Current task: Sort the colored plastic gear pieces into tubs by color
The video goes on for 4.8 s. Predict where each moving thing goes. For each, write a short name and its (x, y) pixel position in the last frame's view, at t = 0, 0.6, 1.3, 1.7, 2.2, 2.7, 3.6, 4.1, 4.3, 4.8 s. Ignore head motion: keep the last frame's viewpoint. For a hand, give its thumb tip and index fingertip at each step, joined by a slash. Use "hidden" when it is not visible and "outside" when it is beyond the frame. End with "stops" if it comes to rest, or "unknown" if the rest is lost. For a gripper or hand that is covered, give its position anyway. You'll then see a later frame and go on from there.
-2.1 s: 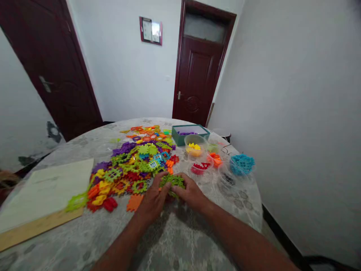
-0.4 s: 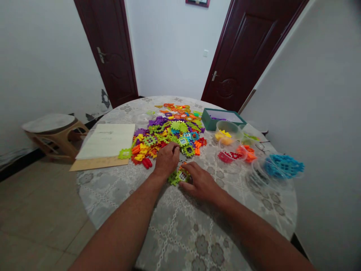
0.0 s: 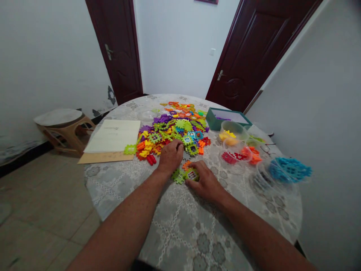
green gear pieces with white grid: (185, 175) (179, 178) (178, 179) (183, 176) (232, 157) (261, 134) hidden hidden hidden hidden
orange connector pegs: (201, 146) (201, 146) (201, 146) (201, 146) (201, 146) (201, 146) (201, 146) (203, 153) (201, 158) (202, 154)
left hand: (181, 145)/(184, 146) (182, 146)/(185, 146) (183, 147)/(185, 147) (184, 148)/(184, 148) (186, 151)/(186, 151) (190, 155)/(189, 155) (192, 171)/(192, 164) (191, 171)/(191, 166) stops
right hand: (189, 181)/(187, 168) (178, 185)/(174, 172) (175, 186)/(178, 173) (182, 184)/(182, 173) (235, 159)/(230, 156) (266, 132)/(270, 127) (201, 156)/(199, 146) (201, 155)/(200, 154) (205, 149)/(202, 143) (202, 151)/(204, 145)

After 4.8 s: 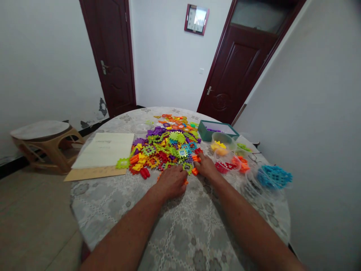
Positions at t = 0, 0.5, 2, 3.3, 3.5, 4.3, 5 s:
orange square frame piece: (186, 182) (186, 182) (186, 182) (186, 182) (186, 182) (241, 150) (241, 160)
orange connector pegs: (196, 166) (198, 173) hidden hidden hidden hidden hidden
small green gear piece: (188, 167) (188, 167) (188, 167) (241, 144) hidden hidden hidden
left hand: (184, 185)/(184, 180) (185, 184)/(185, 180) (182, 186)/(183, 178) (187, 175)/(189, 155) (190, 176)/(192, 155) (183, 168)/(186, 164) (182, 165)/(183, 163)
right hand: (196, 162)/(197, 156) (196, 177)/(198, 166) (232, 154)/(228, 148) (238, 143)/(236, 140) (199, 168)/(198, 165) (246, 152)/(242, 148) (250, 158)/(246, 155)

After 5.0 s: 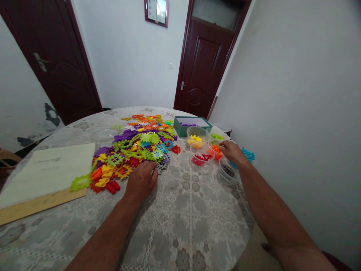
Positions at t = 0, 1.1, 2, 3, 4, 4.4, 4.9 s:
left hand: (156, 169)/(158, 166) (118, 179)/(103, 167) (155, 181)/(148, 166) (162, 190)/(160, 175) (157, 187)/(157, 175) (157, 187)/(157, 175) (156, 186)/(156, 178)
right hand: (222, 147)/(219, 145) (162, 168)/(163, 156) (168, 166)/(167, 162) (170, 166)/(169, 164) (168, 167)/(166, 167) (168, 167)/(166, 167) (171, 165)/(169, 164)

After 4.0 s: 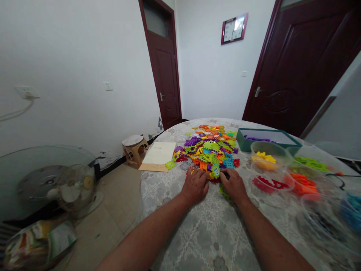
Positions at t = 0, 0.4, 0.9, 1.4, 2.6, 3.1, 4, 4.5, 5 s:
left hand: (209, 185)/(211, 176) (209, 185)/(211, 176) (208, 184)/(210, 178) (208, 185)/(210, 179) (208, 185)/(209, 180) (208, 186)/(208, 180) (209, 185)/(211, 177) (213, 185)/(210, 177) (203, 177)/(206, 173)
right hand: (222, 173)/(220, 173) (222, 174)/(220, 173) (225, 172)/(223, 171) (226, 172)/(224, 169) (225, 173)/(224, 170) (222, 174)/(221, 170) (224, 176)/(225, 172) (225, 174)/(226, 171) (229, 172)/(228, 167)

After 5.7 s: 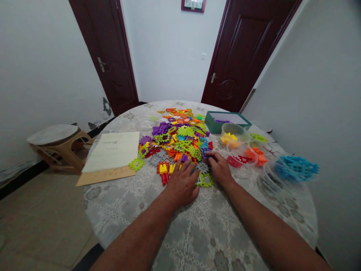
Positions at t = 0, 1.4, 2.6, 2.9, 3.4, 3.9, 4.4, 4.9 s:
purple gear: (208, 156) (188, 161) (186, 161) (187, 163) (188, 162) (201, 156) (208, 155) (205, 156)
left hand: (199, 186)/(201, 173) (186, 163)/(186, 160) (185, 162)/(185, 163) (187, 164)/(188, 161) (192, 167)/(189, 167) (191, 171)/(192, 166) (190, 177)/(191, 168) (188, 174)/(190, 169)
right hand: (209, 158)/(206, 154) (194, 170)/(193, 155) (202, 159)/(203, 150) (197, 164)/(196, 155) (193, 166)/(193, 156) (206, 157)/(206, 152) (211, 154)/(212, 151) (207, 158)/(206, 152)

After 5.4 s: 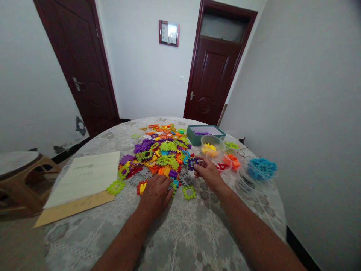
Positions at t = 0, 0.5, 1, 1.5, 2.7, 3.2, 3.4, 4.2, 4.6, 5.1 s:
purple gear: (193, 163) (198, 161) (186, 178) (195, 195) (205, 132) stops
green square frame piece: hidden hidden (173, 182) (171, 184) (207, 167) (242, 141) (237, 139) hidden hidden hidden
left hand: (171, 189)/(174, 184) (171, 189)/(174, 184) (176, 185)/(176, 176) (168, 179)/(170, 177) (173, 183)/(174, 187) (169, 180)/(170, 182) (170, 181)/(170, 182) stops
right hand: (194, 166)/(194, 157) (198, 164)/(197, 157) (185, 181)/(184, 174) (197, 192)/(190, 188) (209, 170)/(206, 162) (244, 142)/(244, 139) (239, 141)/(239, 139) (197, 175)/(191, 171) (189, 184)/(186, 176) (191, 177)/(189, 172)

